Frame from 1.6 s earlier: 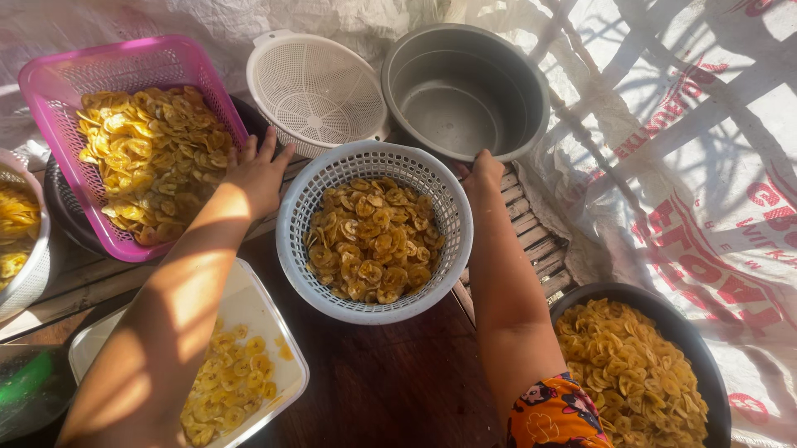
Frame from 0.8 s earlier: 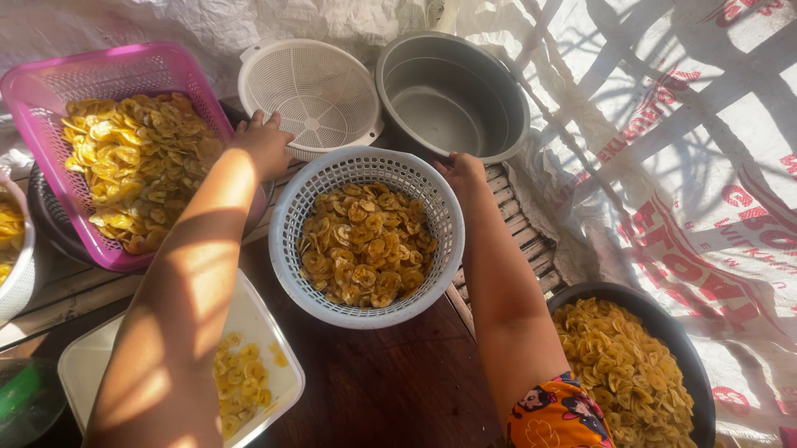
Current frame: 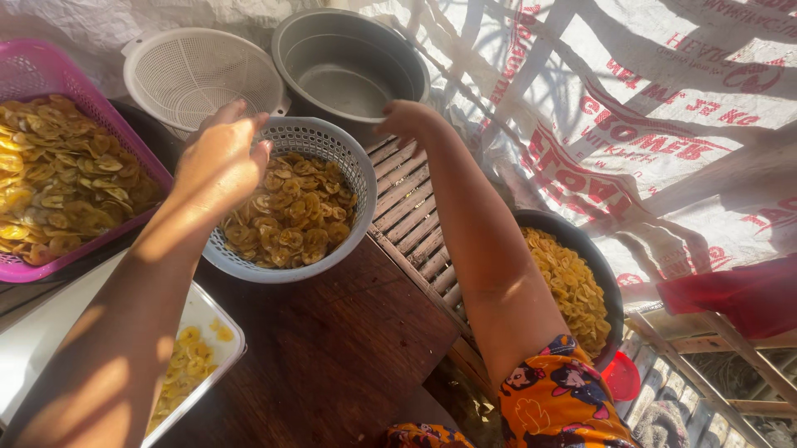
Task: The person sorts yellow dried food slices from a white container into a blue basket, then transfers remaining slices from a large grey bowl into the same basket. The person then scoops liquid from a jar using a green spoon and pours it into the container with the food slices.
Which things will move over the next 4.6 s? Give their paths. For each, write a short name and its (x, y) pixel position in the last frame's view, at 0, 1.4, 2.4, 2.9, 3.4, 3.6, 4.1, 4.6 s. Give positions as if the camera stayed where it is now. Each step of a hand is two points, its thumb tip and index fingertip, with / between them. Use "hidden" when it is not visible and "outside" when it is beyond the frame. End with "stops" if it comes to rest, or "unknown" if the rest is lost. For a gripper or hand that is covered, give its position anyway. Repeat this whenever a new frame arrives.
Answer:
black basin of banana chips: (554, 292) (481, 281) (422, 202) (428, 204) stops
white square plastic container: (118, 355) (118, 355) (118, 355) (118, 355) (118, 355) (102, 352) (131, 341) (138, 337)
handful of banana chips: hidden hidden hidden hidden hidden (437, 176) (442, 151) (130, 268)
left hand: (266, 147)/(265, 118) (436, 224)/(431, 210) (379, 178)/(348, 169) (358, 212)/(323, 162) (67, 397)/outside (38, 417)/outside (69, 405)/(28, 372) (76, 408)/(29, 376)
right hand: (379, 132)/(388, 111) (490, 231)/(494, 204) (465, 180)/(486, 169) (413, 204)/(426, 175) (428, 197)/(437, 177) (426, 184)/(436, 164) (433, 156)/(435, 145) (123, 304)/(117, 246)

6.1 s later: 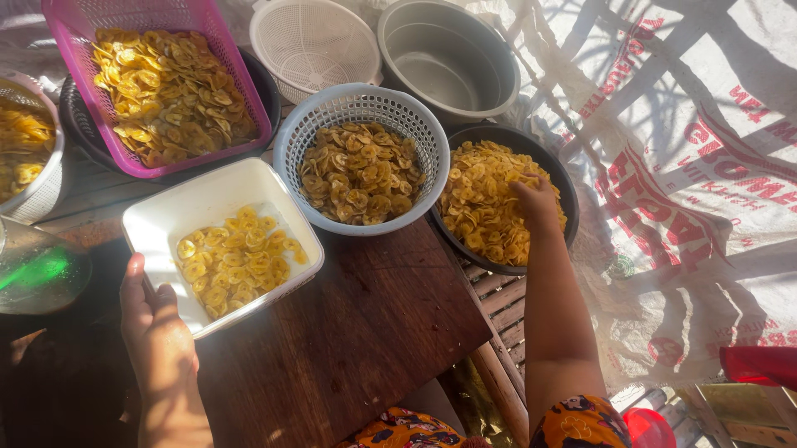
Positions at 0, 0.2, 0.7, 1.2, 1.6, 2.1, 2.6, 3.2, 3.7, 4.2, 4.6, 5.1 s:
clear jar of syrup: (32, 268) (32, 268) (32, 268) (32, 268) (33, 252) (85, 268) (89, 270) (87, 265) (87, 268) (81, 270) (75, 272) (80, 265)
green measuring spoon: (35, 270) (35, 270) (35, 270) (35, 270) (35, 270) (75, 271) (89, 291) (119, 239) (247, 218) (55, 248) (79, 278) (75, 242)
handful of banana chips: (528, 185) (528, 159) (250, 184) hidden hidden hidden hidden hidden hidden hidden hidden hidden
left hand: (164, 287)/(140, 254) (165, 286)/(140, 253) (169, 285)/(144, 256) outside outside (11, 265)/outside (9, 264)/outside (11, 255)/outside (10, 255)/outside (5, 256)/outside (1, 251)/outside outside
right hand: (513, 181)/(522, 172) (521, 153)/(528, 143) (233, 206)/(237, 171) (218, 237)/(209, 218) (8, 255)/(0, 236) (86, 263)/(93, 260) (79, 278)/(95, 269) (187, 211)/(195, 219) (288, 230)/(279, 216) (107, 231)/(105, 222) (66, 268)/(84, 256) (130, 207)/(139, 210)

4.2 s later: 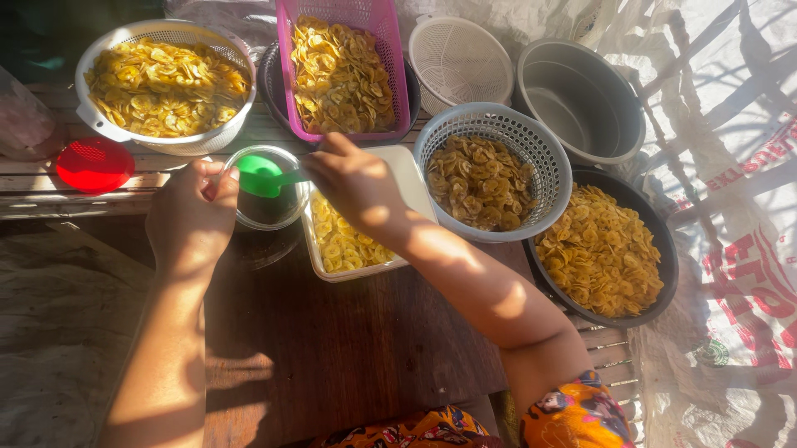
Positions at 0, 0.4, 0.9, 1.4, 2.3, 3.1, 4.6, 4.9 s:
white square plastic container: (366, 212) (366, 212) (366, 212) (366, 212) (366, 212) (366, 212) (366, 212) (351, 204)
clear jar of syrup: (263, 199) (259, 200) (265, 195) (260, 196) (257, 197) (259, 191) (191, 177) (191, 177)
green measuring spoon: (269, 177) (247, 205) (265, 177) (370, 185) (243, 180) (314, 168) (214, 201) (214, 201)
left hand: (235, 172)/(221, 171) (234, 168)/(220, 169) (234, 167)/(221, 166) (230, 166)/(217, 167) (229, 170)/(219, 171) (235, 168)/(223, 169) (187, 188)/(173, 182) (292, 210)/(285, 200)
right hand: (311, 174)/(310, 166) (249, 194)/(260, 189) (319, 160)/(319, 164) (408, 185)/(405, 176) (245, 184)/(252, 182) (383, 153)/(377, 153) (420, 226)/(434, 197) (407, 213)/(418, 176)

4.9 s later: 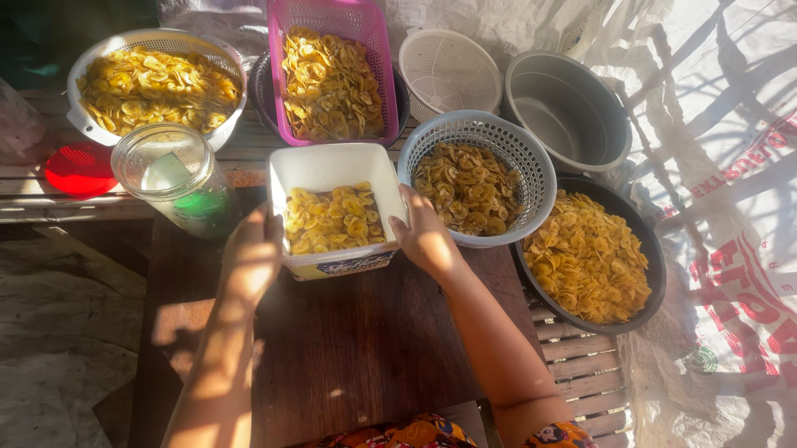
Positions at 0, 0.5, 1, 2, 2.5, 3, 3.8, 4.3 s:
white square plastic container: (336, 208) (324, 128) (334, 147) (341, 175) (338, 183) (334, 190) (335, 192) (331, 169)
left hand: (278, 213)/(271, 203) (264, 162)/(257, 139) (270, 179)/(255, 158) (275, 184)/(269, 168) (275, 188)/(276, 174) (273, 195)/(271, 185) (277, 199)/(275, 182) (277, 196)/(274, 178)
right hand: (393, 218)/(405, 181) (400, 171)/(405, 120) (406, 189)/(411, 143) (409, 193)/(409, 149) (406, 194)/(404, 150) (403, 196)/(400, 152) stops

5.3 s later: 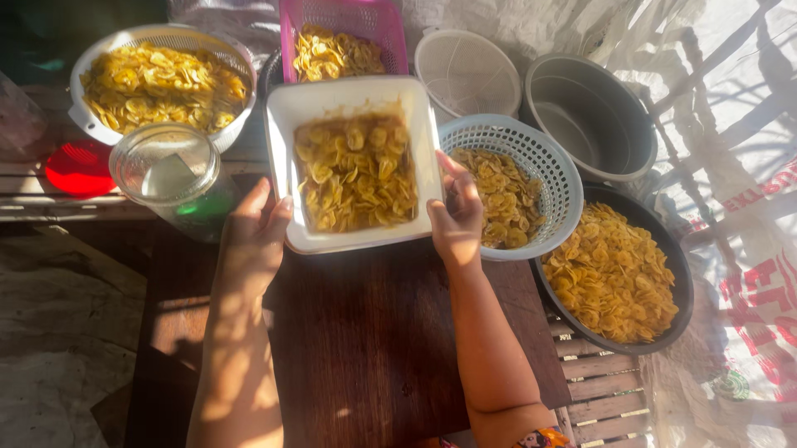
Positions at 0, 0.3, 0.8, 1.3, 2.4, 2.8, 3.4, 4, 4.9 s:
white square plastic container: (355, 163) (355, 163) (358, 166) (359, 175) (353, 170) (353, 208) (353, 183) (346, 169) (352, 206)
left hand: (291, 206)/(293, 191) (292, 205)/(296, 191) (295, 206)/(292, 185) (294, 206)/(292, 189) (292, 212)/(297, 198) (286, 214)/(289, 206) (286, 209)/(287, 205) (287, 215)/(290, 207) (291, 214)/(297, 201)
right hand: (430, 206)/(434, 159) (430, 210)/(432, 162) (434, 209)/(437, 165) (431, 210)/(434, 167) (429, 213)/(432, 173) (423, 214)/(424, 175) (427, 216)/(430, 175) (423, 216)/(426, 177) (424, 218)/(423, 179)

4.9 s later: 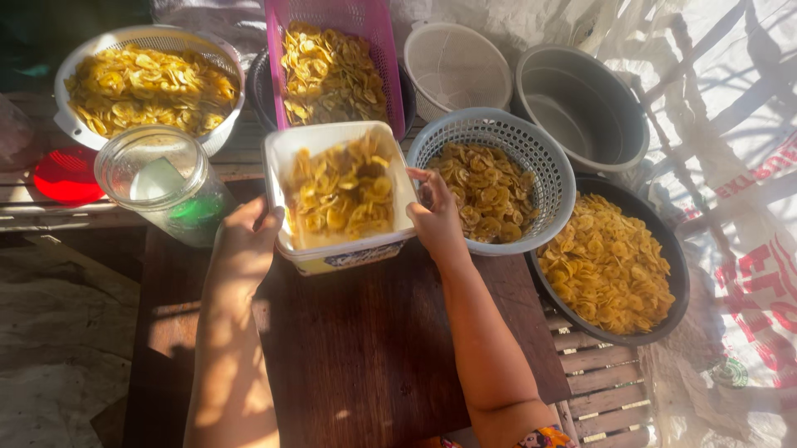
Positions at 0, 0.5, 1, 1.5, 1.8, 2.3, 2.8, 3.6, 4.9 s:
white square plastic container: (341, 195) (337, 170) (336, 158) (337, 156) (336, 151) (341, 163) (343, 181) stops

